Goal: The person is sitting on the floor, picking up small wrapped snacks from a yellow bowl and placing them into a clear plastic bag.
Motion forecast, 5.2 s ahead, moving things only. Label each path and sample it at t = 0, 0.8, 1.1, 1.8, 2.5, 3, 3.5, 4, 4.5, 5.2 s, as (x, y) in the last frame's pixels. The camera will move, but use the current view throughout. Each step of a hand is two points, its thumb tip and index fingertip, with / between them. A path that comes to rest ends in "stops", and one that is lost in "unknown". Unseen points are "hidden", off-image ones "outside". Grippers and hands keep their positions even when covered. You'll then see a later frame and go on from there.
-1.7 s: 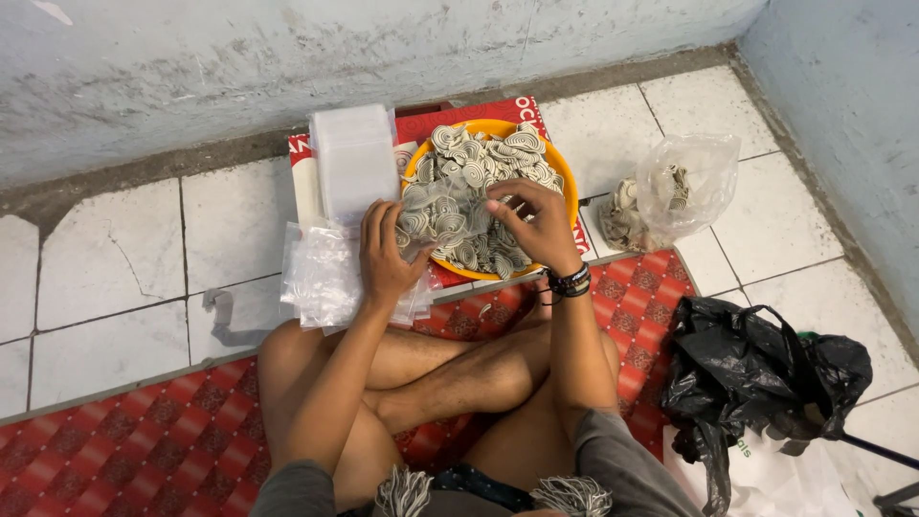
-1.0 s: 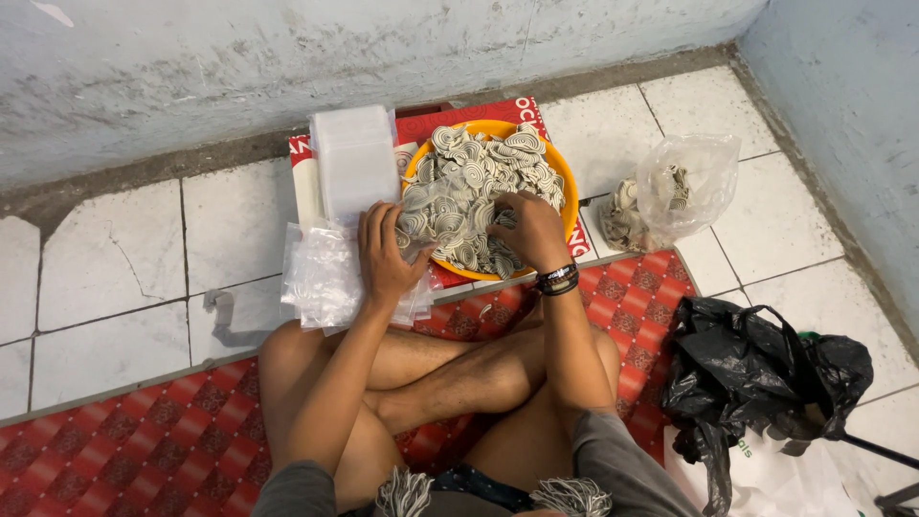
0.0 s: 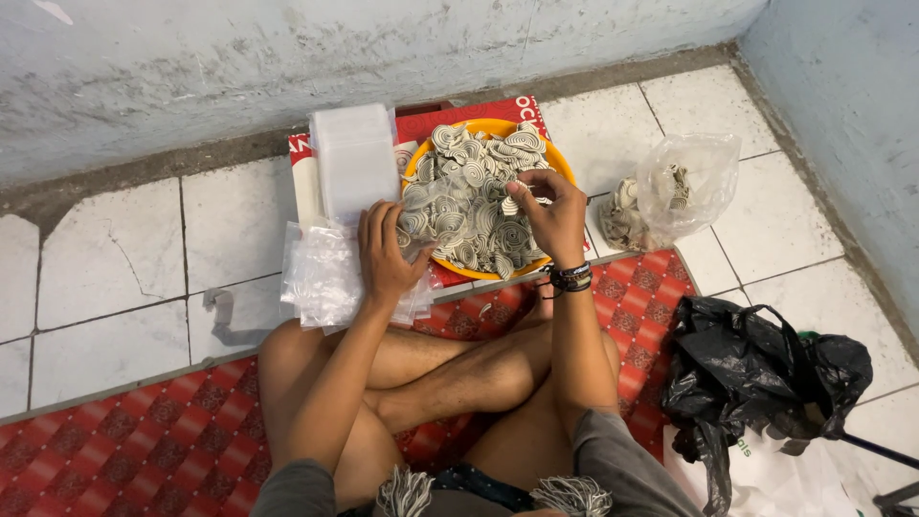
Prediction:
striped spiral snack: (513, 194) (481, 201) hidden hidden hidden hidden hidden hidden hidden hidden
right hand: (510, 186)/(522, 181) (487, 196)/(483, 181) (493, 198)/(494, 193) (470, 214)/(463, 221) (465, 236)/(463, 223) (462, 237)/(457, 223) (453, 246)/(443, 230) (450, 240)/(448, 217) (452, 233)/(445, 212) (447, 244)/(437, 230)

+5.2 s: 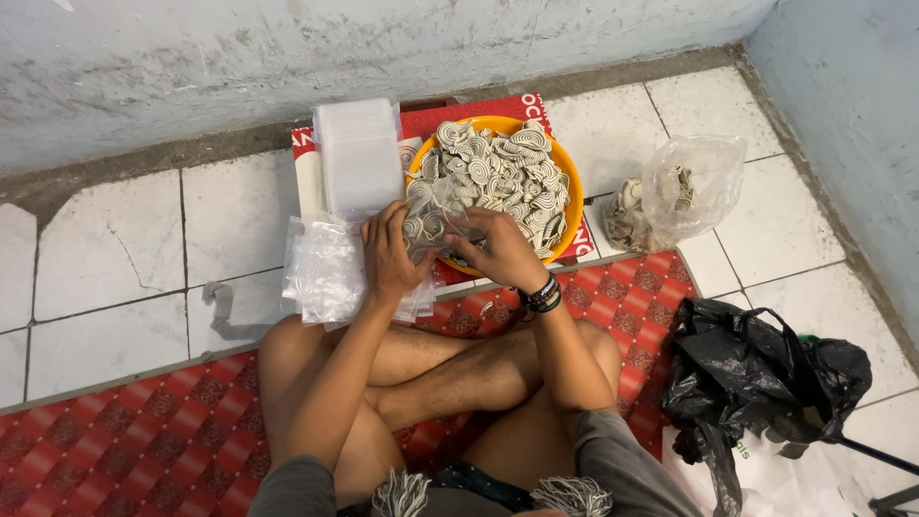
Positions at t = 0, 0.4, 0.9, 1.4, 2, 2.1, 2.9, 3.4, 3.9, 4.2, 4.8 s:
right hand: (451, 241)/(441, 226) (444, 245)/(437, 224) (444, 246)/(437, 229) (463, 234)/(461, 207) (452, 248)/(444, 225) (453, 248)/(444, 226) (489, 196)/(486, 186) (490, 214)/(502, 174) (490, 221)/(491, 191) (491, 219)/(492, 188) (490, 223)/(491, 195)

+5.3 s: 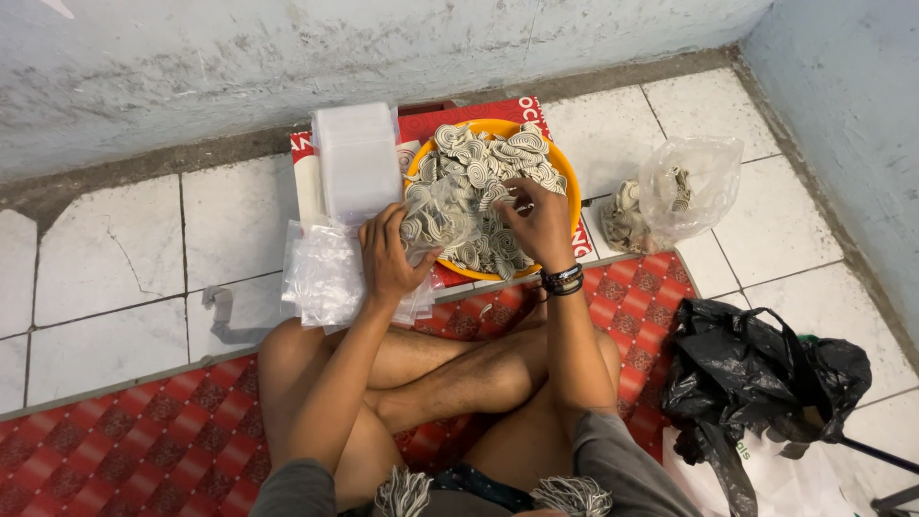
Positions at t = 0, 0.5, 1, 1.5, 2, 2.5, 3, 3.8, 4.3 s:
striped spiral snack: (497, 194) (508, 187) (490, 195) (474, 200) (483, 193) (488, 192) (461, 208) (445, 228) (437, 232)
right hand: (498, 207)/(509, 187) (509, 188)/(521, 178) (484, 195)/(498, 190) (476, 202)/(485, 188) (493, 189)/(501, 174) (489, 188)/(503, 179) (474, 200)/(477, 192) (474, 214)/(460, 203) (458, 236)/(459, 209)

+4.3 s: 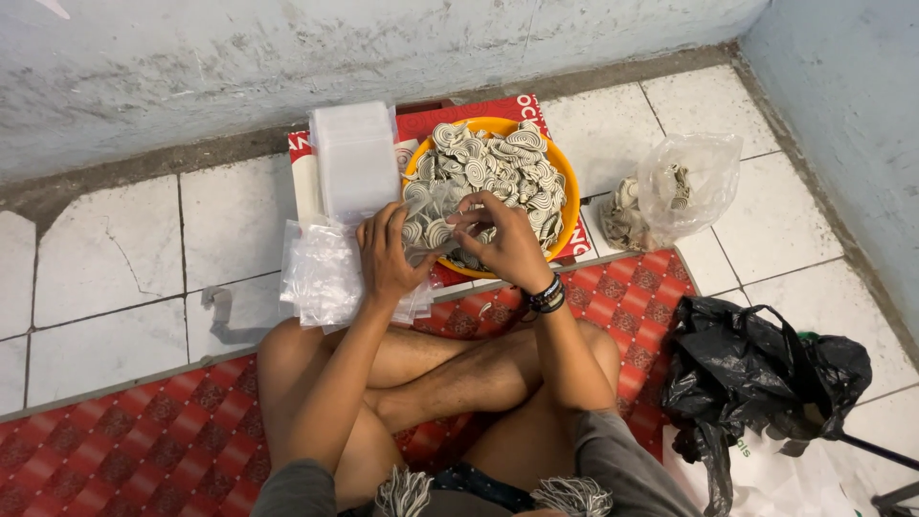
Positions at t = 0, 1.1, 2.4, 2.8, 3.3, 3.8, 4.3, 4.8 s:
right hand: (458, 236)/(458, 209) (451, 238)/(461, 210) (469, 215)/(470, 212) (467, 243)/(472, 219) (468, 233)/(465, 227) (468, 236)/(465, 229) (466, 251)/(459, 232) (479, 241)/(464, 233)

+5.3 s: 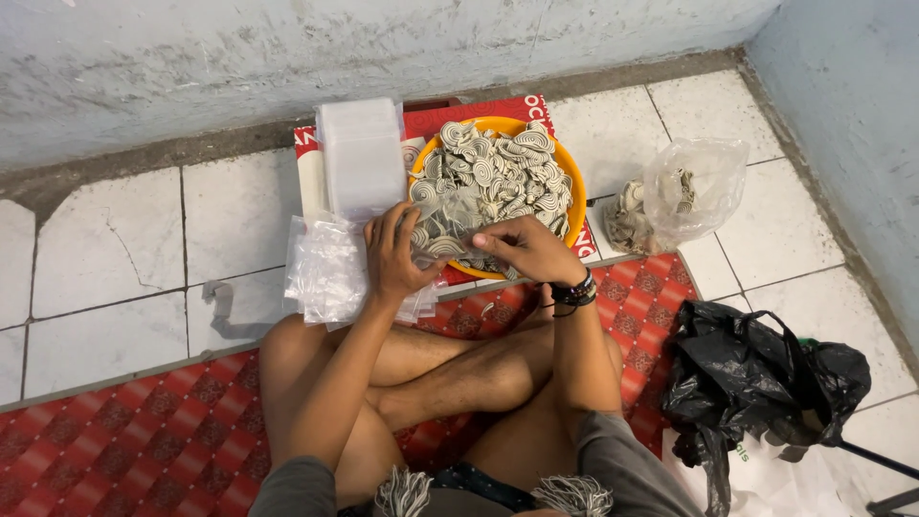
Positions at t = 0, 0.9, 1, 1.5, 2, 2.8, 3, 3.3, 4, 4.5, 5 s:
left hand: (454, 257)/(421, 209) (448, 249)/(413, 206) (449, 248)/(414, 205) (449, 252)/(416, 206) (450, 250)/(416, 207) (448, 248)/(414, 206) (448, 249)/(414, 206) (448, 249)/(414, 205) (443, 243)/(411, 203) (445, 244)/(411, 201) (441, 237)/(411, 198)
right hand: (479, 237)/(473, 251) (460, 248)/(451, 240) (456, 248)/(447, 241) (457, 239)/(464, 218) (448, 256)/(458, 237) (463, 257)/(460, 228) (462, 255)/(463, 221) (468, 259)/(463, 233) (455, 258)/(450, 231) (461, 234)/(449, 223) (482, 209)/(467, 198)

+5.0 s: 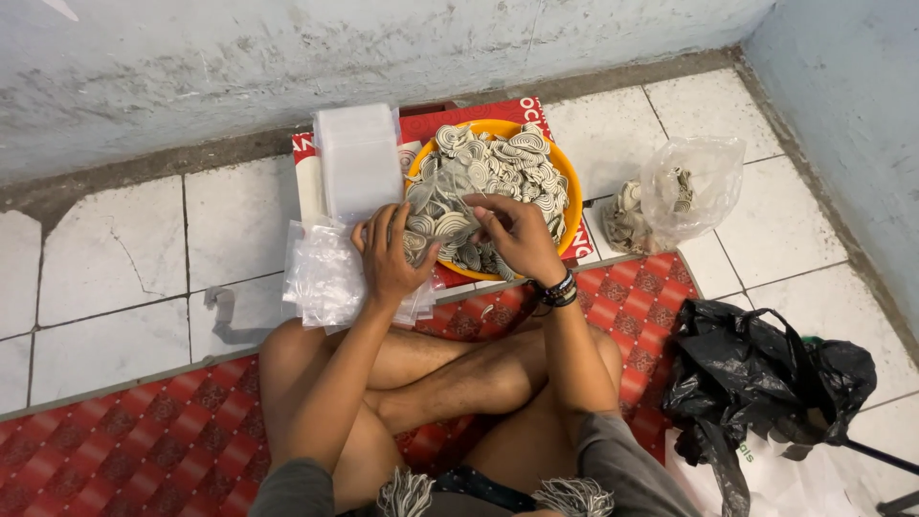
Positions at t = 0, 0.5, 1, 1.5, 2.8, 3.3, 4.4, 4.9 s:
striped spiral snack: hidden hidden hidden hidden (505, 195) (481, 187) (476, 188) (472, 191)
right hand: (480, 212)/(465, 202) (509, 202)/(517, 173) (497, 215)/(500, 158) (488, 223)/(501, 161) (502, 202)/(515, 191) (488, 187)/(496, 186) (497, 189)/(489, 181) (489, 194)/(483, 187)

